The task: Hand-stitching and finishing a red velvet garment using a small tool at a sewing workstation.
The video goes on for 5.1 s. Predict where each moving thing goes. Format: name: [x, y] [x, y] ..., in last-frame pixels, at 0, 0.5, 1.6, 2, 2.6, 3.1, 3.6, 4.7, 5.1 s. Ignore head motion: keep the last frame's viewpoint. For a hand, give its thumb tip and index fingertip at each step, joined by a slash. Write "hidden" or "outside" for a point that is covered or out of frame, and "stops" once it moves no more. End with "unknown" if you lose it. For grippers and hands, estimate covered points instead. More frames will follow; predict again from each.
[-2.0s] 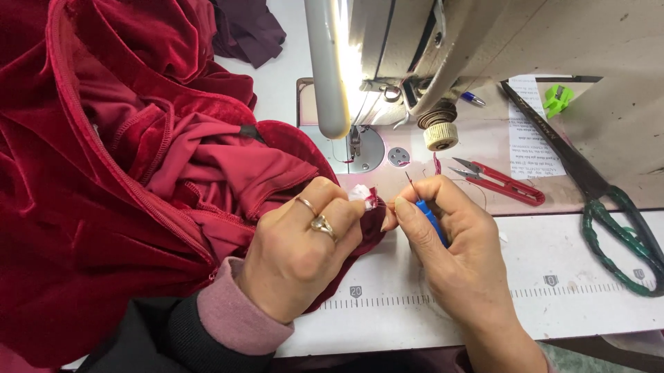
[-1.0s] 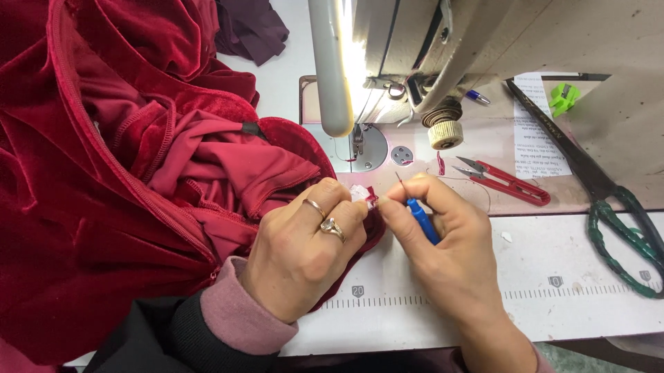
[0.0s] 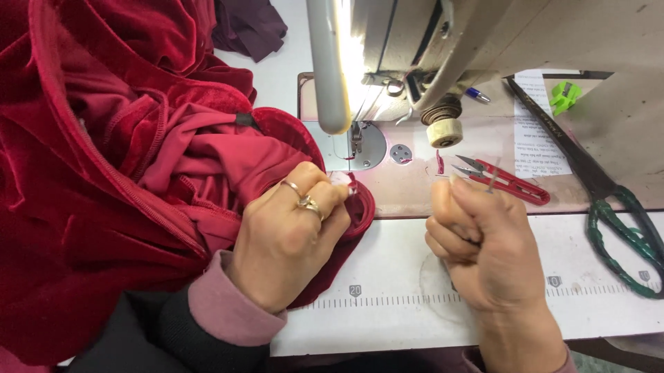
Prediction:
blue-handled seam ripper: [417, 212] [415, 211] [491, 206] [456, 201] [414, 231] [408, 223] [407, 221] [401, 225] [400, 225]
left hand: [340, 191]/[343, 191] [364, 206]/[360, 197] [360, 187]/[363, 185] [359, 189]/[361, 189] [345, 179]/[351, 185] [342, 179]/[351, 183] [341, 179]/[354, 179] [339, 178]/[348, 182] [338, 180]/[350, 177]
right hand: [451, 183]/[482, 233] [357, 222]/[361, 224] [451, 200]/[462, 214] [407, 192]/[413, 210] [374, 199]/[356, 174] [366, 191]/[348, 176] [365, 192]/[349, 176] stops

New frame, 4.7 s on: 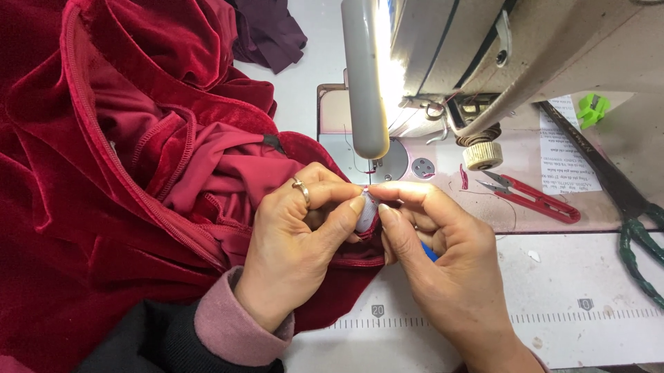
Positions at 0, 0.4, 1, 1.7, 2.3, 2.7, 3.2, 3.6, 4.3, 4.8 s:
red velvet garment: [166, 191] [166, 190] [164, 192] [165, 191] [163, 193] [166, 192] [170, 195] [165, 202] [123, 223] [138, 177]
blue-handled seam ripper: [426, 250] [425, 249] [427, 253] [424, 252] [424, 252] [461, 234] [447, 231] [443, 228] [442, 241] [416, 201]
left hand: [362, 200]/[370, 203] [361, 202]/[373, 198] [363, 202]/[371, 205] [362, 203]/[373, 210] [361, 205]/[370, 217] [367, 205]/[382, 206] [379, 209]/[393, 205] [390, 256]/[374, 207] [380, 293]/[402, 232] [337, 232]/[347, 200]
right hand: [384, 214]/[371, 195] [384, 216]/[369, 196] [388, 215]/[373, 196] [384, 217]/[369, 200] [383, 216]/[371, 201] [424, 207]/[418, 191] [413, 222]/[402, 208] [404, 218]/[401, 210] [403, 233]/[401, 238] [391, 200]/[394, 197]

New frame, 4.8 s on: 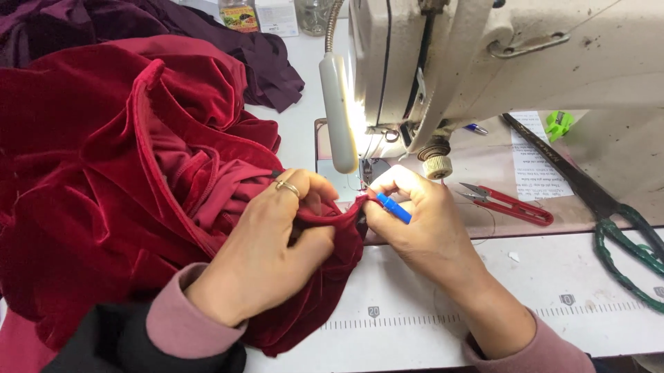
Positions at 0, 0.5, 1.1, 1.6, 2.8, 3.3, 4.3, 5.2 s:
blue-handled seam ripper: [391, 206] [393, 203] [468, 219] [397, 247] [389, 244] [390, 242] [360, 215] [358, 214]
left hand: [323, 232]/[331, 207] [344, 200]/[347, 194] [346, 192]/[331, 217] [340, 191]/[337, 211] [335, 191]/[330, 214] [339, 196]/[334, 215] [334, 198]/[333, 217] [336, 201]/[335, 220]
right hand: [371, 207]/[373, 205] [363, 200]/[366, 203] [438, 203]/[454, 234] [364, 217]/[342, 190] [357, 215]/[344, 182] [358, 213]/[341, 187] stops

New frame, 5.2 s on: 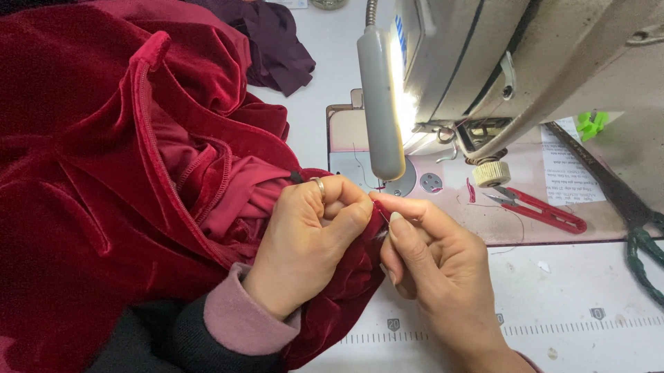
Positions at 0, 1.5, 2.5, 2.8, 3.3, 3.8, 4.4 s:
red velvet garment: [174, 190] [183, 187] [186, 182] stops
blue-handled seam ripper: [390, 224] [483, 230] [452, 237] [450, 253] [446, 254] [447, 256] [402, 219]
left hand: [365, 208]/[364, 229] [377, 223]/[379, 241] [381, 209]/[373, 221] [378, 203]/[373, 217] [376, 201]/[377, 217] [377, 203]/[380, 217] [376, 204]/[376, 225]
right hand: [397, 225]/[370, 197] [451, 213]/[442, 202] [421, 214]/[416, 184] [412, 219]/[384, 189] [406, 221]/[379, 190] [408, 222]/[380, 196] [408, 224]/[378, 199]

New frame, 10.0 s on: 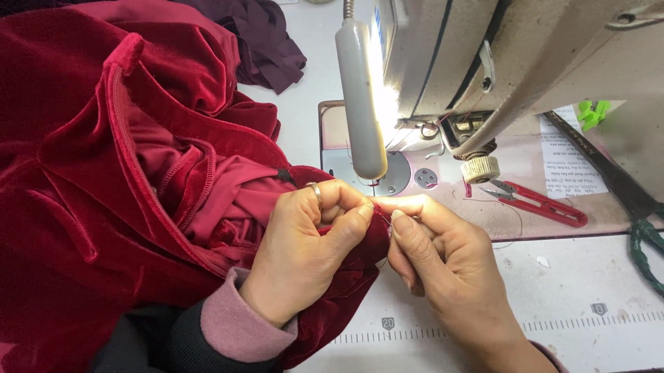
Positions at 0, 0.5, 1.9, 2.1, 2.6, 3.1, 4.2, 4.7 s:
red velvet garment: [168, 186] [170, 186] [166, 190] [167, 190] [169, 189] [172, 189] [170, 202] [129, 259]
blue-handled seam ripper: [389, 223] hidden [453, 234] [441, 234] [457, 229] [447, 230] [510, 227] [510, 227]
left hand: [368, 209]/[371, 227] [374, 221]/[378, 240] [382, 225]/[387, 230] [386, 231]/[388, 229] [383, 229]/[381, 232] [386, 229]/[381, 235] [381, 264]/[367, 232] [367, 328]/[385, 289]
right hand: [398, 223]/[369, 208] [400, 197]/[377, 213] [412, 221]/[416, 222] [395, 222]/[402, 217] [420, 218]/[426, 219] [412, 219]/[413, 219] [431, 269]/[414, 254] [442, 360]/[396, 222]

